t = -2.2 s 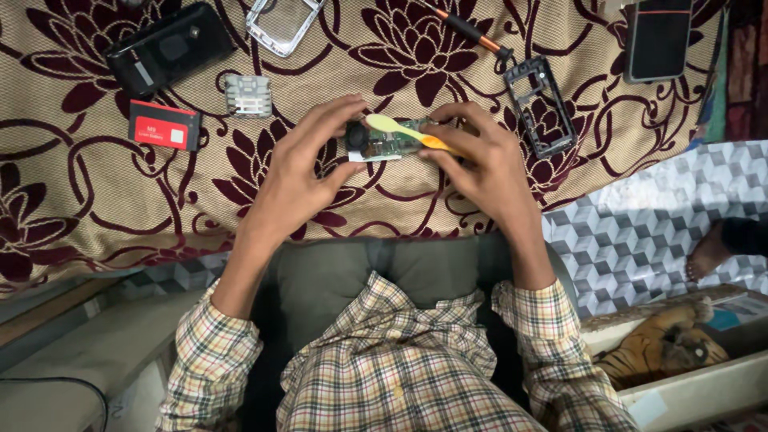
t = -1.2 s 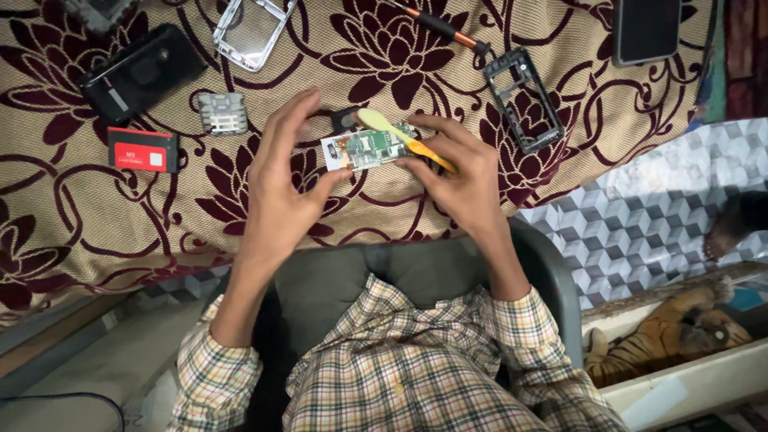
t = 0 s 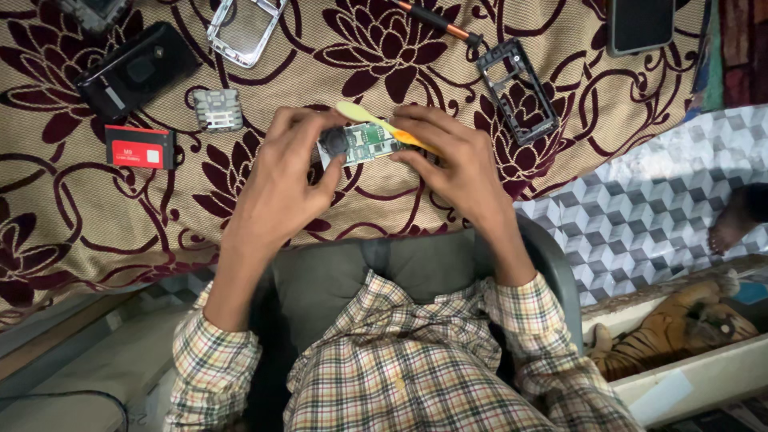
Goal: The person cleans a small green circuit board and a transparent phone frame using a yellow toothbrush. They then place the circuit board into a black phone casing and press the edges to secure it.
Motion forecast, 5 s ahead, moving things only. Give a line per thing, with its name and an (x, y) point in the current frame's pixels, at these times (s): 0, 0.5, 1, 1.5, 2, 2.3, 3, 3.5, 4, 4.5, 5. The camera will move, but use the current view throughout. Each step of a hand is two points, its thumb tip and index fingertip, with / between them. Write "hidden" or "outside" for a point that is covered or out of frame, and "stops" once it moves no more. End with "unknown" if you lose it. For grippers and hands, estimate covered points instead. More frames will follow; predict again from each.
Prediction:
green circuit board with screen and speaker: (366, 142) (366, 148) (365, 150) (367, 148) (358, 152) (360, 139) (369, 146) (385, 127) (384, 125) (380, 124) (375, 121)
yellow toothbrush: (398, 134) (372, 124) (381, 126) (388, 118) (389, 121) (386, 126) (381, 105) (445, 196) (418, 199) (377, 180) (388, 191)
left hand: (340, 161)/(337, 121) (341, 178)/(303, 93) (335, 185)/(302, 100) (336, 187)/(305, 111) (328, 176)/(308, 138) (341, 181)/(324, 162) (352, 193)/(300, 94) (377, 165)/(360, 116) (397, 95)/(394, 70) (389, 102)/(385, 74) (383, 97)/(381, 74)
right hand: (393, 157)/(394, 121) (387, 167)/(378, 119) (393, 166)/(380, 124) (394, 166)/(383, 120) (385, 178)/(373, 144) (386, 154)/(377, 144) (401, 129)/(379, 125) (465, 210)/(459, 184) (434, 221)/(431, 197) (396, 203)/(388, 176) (403, 211)/(397, 189)

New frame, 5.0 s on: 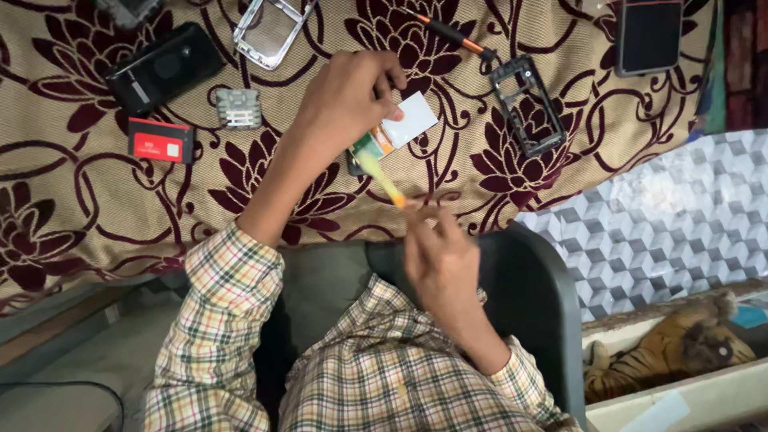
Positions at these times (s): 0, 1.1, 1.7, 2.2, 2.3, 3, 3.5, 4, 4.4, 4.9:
green circuit board with screen and speaker: (389, 133) (385, 132) (391, 129) (393, 127) (390, 118) (394, 125) (426, 117) (372, 145) (369, 150) (373, 152)
yellow toothbrush: (400, 202) (420, 185) (425, 176) (410, 155) (398, 163) (396, 200) (501, 207) (417, 168) (416, 172) (390, 212)
left hand: (398, 110)/(396, 88) (394, 113)/(393, 90) (404, 111)/(403, 82) (402, 107)/(404, 79) (402, 96)/(402, 74) (408, 108)/(406, 82) (421, 136)/(422, 51) (360, 171)/(349, 128) (359, 178)/(354, 134) (356, 179)/(352, 116)
right hand: (413, 222)/(408, 200) (428, 209)/(424, 187) (435, 203)/(428, 179) (422, 187)/(414, 162) (416, 195)/(406, 170) (419, 216)/(411, 189) (510, 226)/(511, 210) (432, 196)/(428, 180) (432, 196)/(428, 178) (417, 231)/(411, 210)

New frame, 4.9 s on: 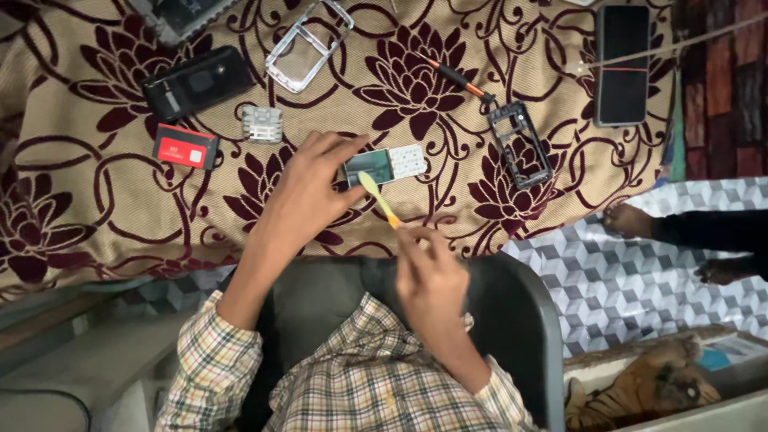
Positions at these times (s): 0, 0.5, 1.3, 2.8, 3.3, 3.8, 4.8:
green circuit board with screen and speaker: (382, 167) (383, 165) (379, 157) (375, 162) (380, 164) (357, 165) (375, 164)
yellow toothbrush: (394, 221) (417, 191) (457, 149) stops
left hand: (363, 190)/(366, 134) (368, 201)/(361, 137) (361, 159)/(361, 142) (347, 166)/(349, 139) (352, 178)/(356, 158) (358, 193)/(355, 177) (355, 169)/(352, 149)
right hand: (414, 243)/(411, 223) (419, 228)/(412, 205) (403, 163)/(401, 146) (378, 183)/(380, 139) (375, 178)/(379, 123) (369, 183)/(354, 142) (372, 180)/(369, 151)

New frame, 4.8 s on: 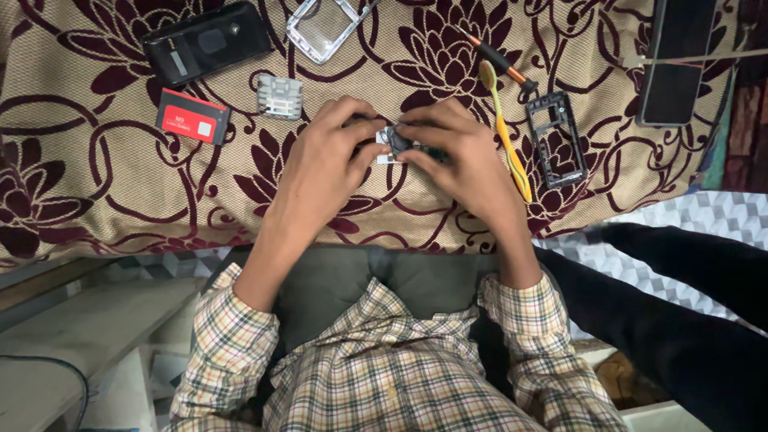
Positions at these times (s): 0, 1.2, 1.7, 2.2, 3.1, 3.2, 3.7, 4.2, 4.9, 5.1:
green circuit board with screen and speaker: (406, 144) (424, 158) stops
yellow toothbrush: (504, 132) (504, 132) (504, 132) (504, 132) (504, 132) (504, 132) (504, 132) (496, 156) (436, 220) (428, 208)
silver transparent phone frame: (332, 19) (332, 19) (332, 19) (332, 19) (345, 85) (346, 90) (337, 128) (349, 148) (383, 214) (379, 216)
left hand: (383, 148)/(382, 126) (357, 154)/(368, 136) (355, 192)/(370, 183) (350, 193)/(365, 180) unknown
right hand: (400, 162)/(400, 129) (465, 242)/(480, 208) (479, 335)/(491, 309) (485, 288)/(491, 263) (457, 243)/(445, 217) (460, 243)/(447, 218) (595, 194)/(588, 161) (499, 170)/(503, 160) (450, 232)/(443, 221) (450, 228)/(438, 211)

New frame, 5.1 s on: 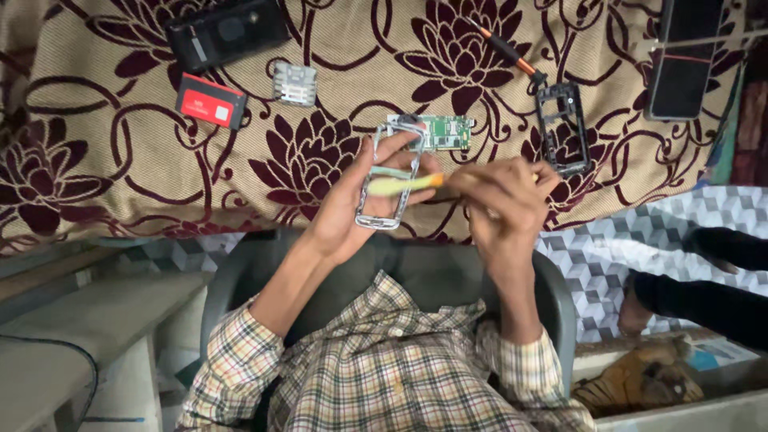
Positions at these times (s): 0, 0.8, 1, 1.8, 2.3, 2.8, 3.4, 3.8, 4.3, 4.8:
yellow toothbrush: (437, 180) (421, 202) (396, 194) (435, 208) (447, 156) (419, 183) (442, 170) (444, 200) (421, 235) (494, 192)
silver transparent phone frame: (391, 174) (369, 150) (367, 149) (357, 154) (400, 186) (392, 173) (395, 177) (394, 182) (370, 166) (361, 145)
left hand: (363, 140)/(419, 133) (329, 146)/(360, 93) (316, 144)/(350, 94) (326, 146)/(354, 99) (372, 167)/(391, 132) (365, 166)/(380, 118) (362, 166)/(375, 116) (371, 166)/(383, 119) (337, 153)/(343, 102) (338, 121)/(346, 78)
right hand: (458, 208)/(446, 189) (437, 210)/(436, 193) (415, 217)/(412, 195) (451, 223)/(448, 203) (453, 183)/(452, 160) (438, 201)/(434, 185) (449, 195)/(446, 180) (456, 231)/(449, 210) (447, 255)/(434, 228) (509, 212)/(506, 197)

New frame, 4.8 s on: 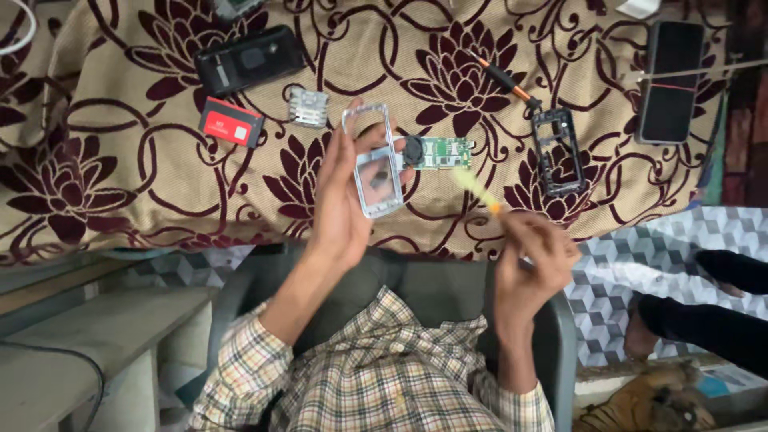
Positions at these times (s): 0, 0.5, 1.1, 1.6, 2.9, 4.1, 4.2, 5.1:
green circuit board with screen and speaker: (433, 152) (433, 152) (433, 152) (433, 153) (404, 154) (460, 160) stops
yellow toothbrush: (494, 208) (514, 112) (507, 118) stops
silver transparent phone frame: (373, 158) (400, 80) (384, 101) (365, 116) (365, 153) (421, 80) (411, 86) (411, 86)
black phone casing frame: (557, 151) (557, 151) (557, 151) (557, 151) (557, 151) (557, 151) (557, 151) (433, 187)
left hand: (349, 136)/(356, 97) (423, 113)/(397, 23) (377, 130)/(383, 83) (348, 121)/(352, 96) (362, 153)/(375, 101) (414, 119)/(418, 67) (428, 137)/(445, 95) (398, 212)/(404, 154)
right hand: (508, 227)/(506, 212) (516, 165)/(525, 146) (460, 202)/(474, 174) (431, 171)/(442, 122) (399, 169)/(410, 143) (457, 181)/(469, 154) (475, 181)/(491, 154) (451, 180)/(448, 166)

